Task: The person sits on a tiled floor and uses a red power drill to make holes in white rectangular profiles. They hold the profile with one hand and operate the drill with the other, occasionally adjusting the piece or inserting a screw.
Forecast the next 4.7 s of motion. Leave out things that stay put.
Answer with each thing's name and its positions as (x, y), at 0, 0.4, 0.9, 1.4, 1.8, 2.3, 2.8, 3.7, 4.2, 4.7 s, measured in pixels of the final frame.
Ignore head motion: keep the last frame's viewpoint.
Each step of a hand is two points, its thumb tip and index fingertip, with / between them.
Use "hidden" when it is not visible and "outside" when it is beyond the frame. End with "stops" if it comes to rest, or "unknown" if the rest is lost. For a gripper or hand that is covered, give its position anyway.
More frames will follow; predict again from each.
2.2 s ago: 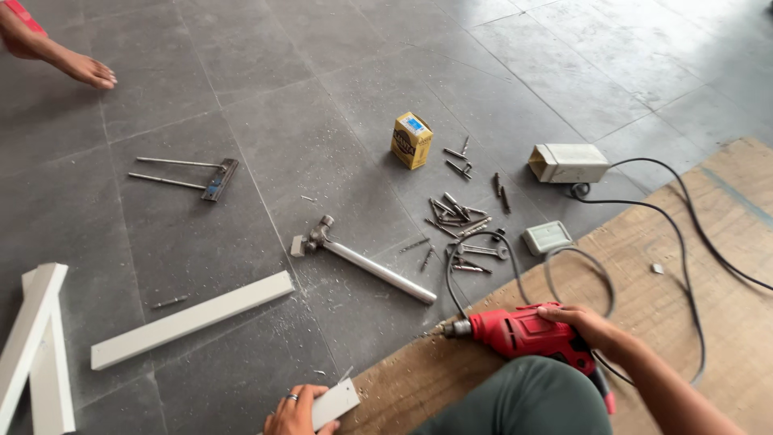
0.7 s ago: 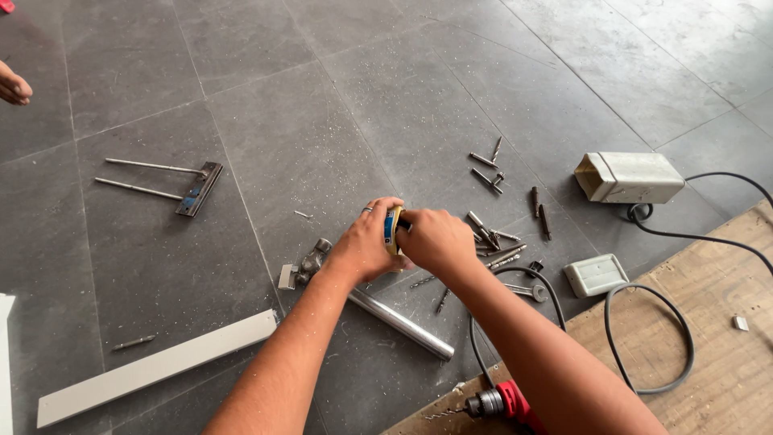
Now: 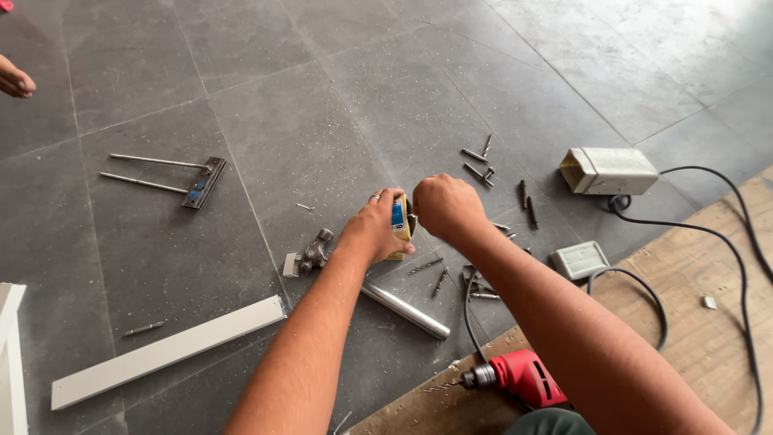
thin silver rivet: hidden hidden (431, 247) (354, 413) (347, 417) (344, 408) (344, 402) (346, 407) hidden hidden
left hand: (413, 254)/(397, 191) (418, 252)/(397, 185) (378, 403)/(361, 356) outside/(315, 422) outside/(315, 424) outside/(298, 422) outside/(289, 434) outside/(306, 426) outside/(324, 428) outside/(326, 421)
right hand: (414, 210)/(417, 207) (416, 213)/(419, 212) (465, 261)/(454, 257) outside outside outside outside outside/(333, 428) outside/(348, 430) outside

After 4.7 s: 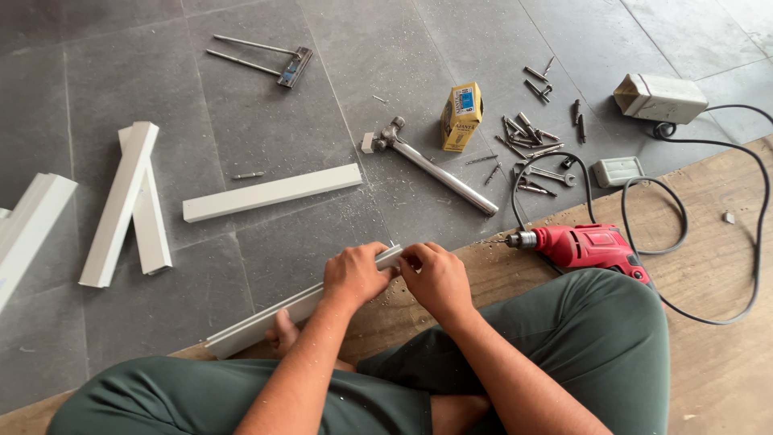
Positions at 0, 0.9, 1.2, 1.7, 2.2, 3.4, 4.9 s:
red power drill: (586, 247) (586, 247) (586, 247) (586, 247) (586, 247) (586, 247) (595, 198)
white rectangular profile: (303, 303) (296, 305) (297, 308) (299, 241) (338, 227) (268, 160) (268, 160)
white rectangular profile: (272, 192) (272, 192) (272, 192) (272, 192) (272, 192) (296, 217) (337, 308)
thin silver rivet: hidden (473, 192) (466, 183) (455, 168) stops
left hand: (396, 271)/(388, 255) (385, 264)/(377, 245) (381, 281)/(375, 248) (371, 242)/(378, 209) (327, 236)/(326, 209) (323, 214)/(326, 195) (413, 265)/(394, 237)
right hand: (401, 260)/(406, 255) (468, 197)/(474, 194) (418, 226)/(430, 202) (384, 216)/(379, 204) (414, 201)/(413, 187) (436, 187)/(443, 175) (618, 213)/(636, 177)

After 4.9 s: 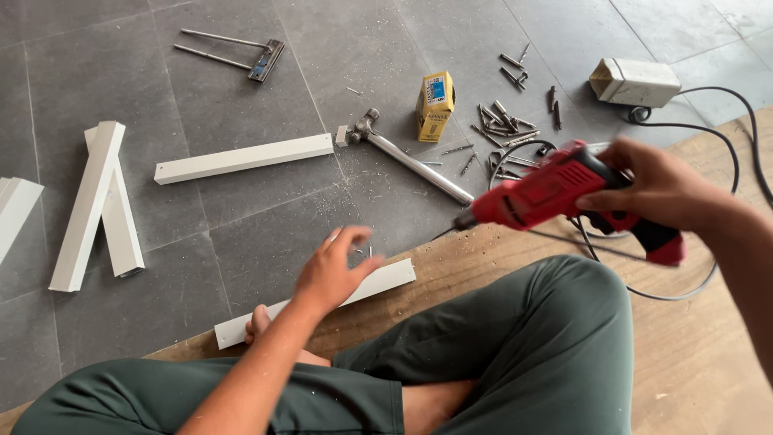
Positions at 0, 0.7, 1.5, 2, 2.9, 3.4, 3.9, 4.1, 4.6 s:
red power drill: (556, 190) (463, 237) (466, 234) (450, 218) (434, 244) stops
left hand: (383, 261)/(366, 234) (449, 235)/(444, 205) (455, 235)/(447, 202) (404, 288)/(390, 239) (376, 294)/(371, 266) stops
right hand: (578, 203)/(596, 168) (485, 265)/(479, 203) (488, 267)/(484, 201) (438, 251)/(429, 212) (468, 287)/(423, 241) (468, 282)/(416, 237) stops

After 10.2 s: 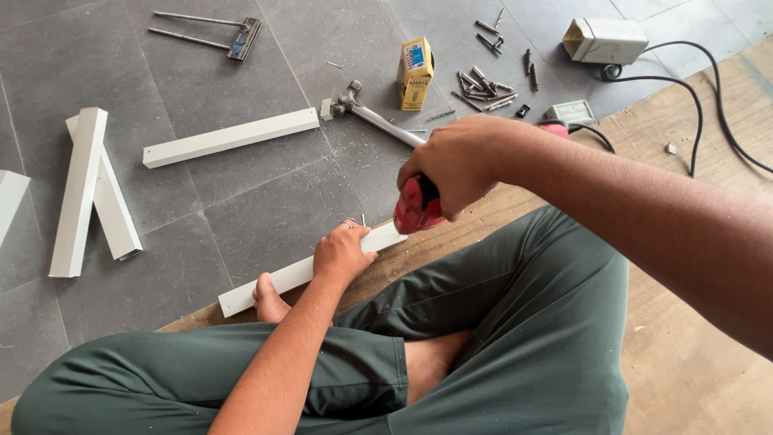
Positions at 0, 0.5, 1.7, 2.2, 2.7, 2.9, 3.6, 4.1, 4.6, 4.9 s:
red power drill: (419, 203) (418, 203) (433, 189) (425, 192) (419, 195) stops
right hand: (464, 218)/(410, 194) (462, 215)/(412, 196) (470, 215)/(444, 174) (464, 210)/(435, 179) (459, 215)/(428, 180) stops

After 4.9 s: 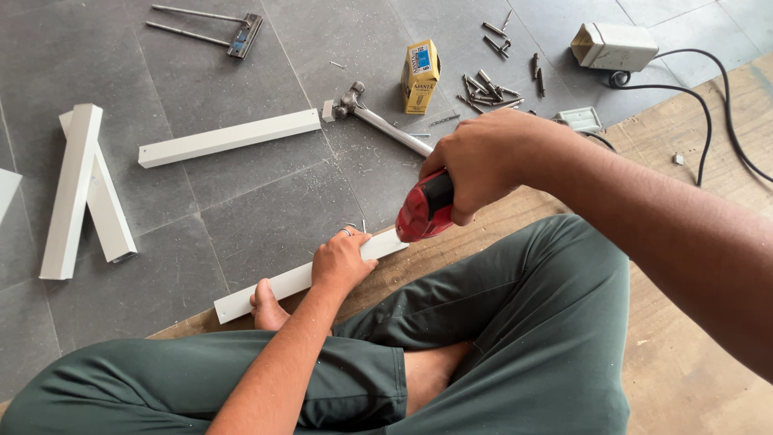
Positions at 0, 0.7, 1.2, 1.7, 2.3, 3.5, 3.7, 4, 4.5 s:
red power drill: (428, 207) (426, 207) (427, 206) (425, 206) (426, 206) (426, 205) (423, 213) (414, 206) (467, 158)
left hand: (373, 263)/(368, 236) (375, 263)/(368, 236) (374, 263)/(368, 237) (374, 263)/(368, 237) (374, 261)/(368, 235) (374, 262)/(369, 235) (374, 263)/(369, 235) (373, 264)/(368, 236) (370, 233)/(360, 235)
right hand: (472, 224)/(436, 193) (472, 225)/(437, 193) (472, 223)/(437, 192) (469, 222)/(436, 191) (471, 224)/(432, 193) (465, 228)/(431, 193) (460, 229)/(407, 196) (448, 225)/(397, 195) (496, 190)/(449, 134)

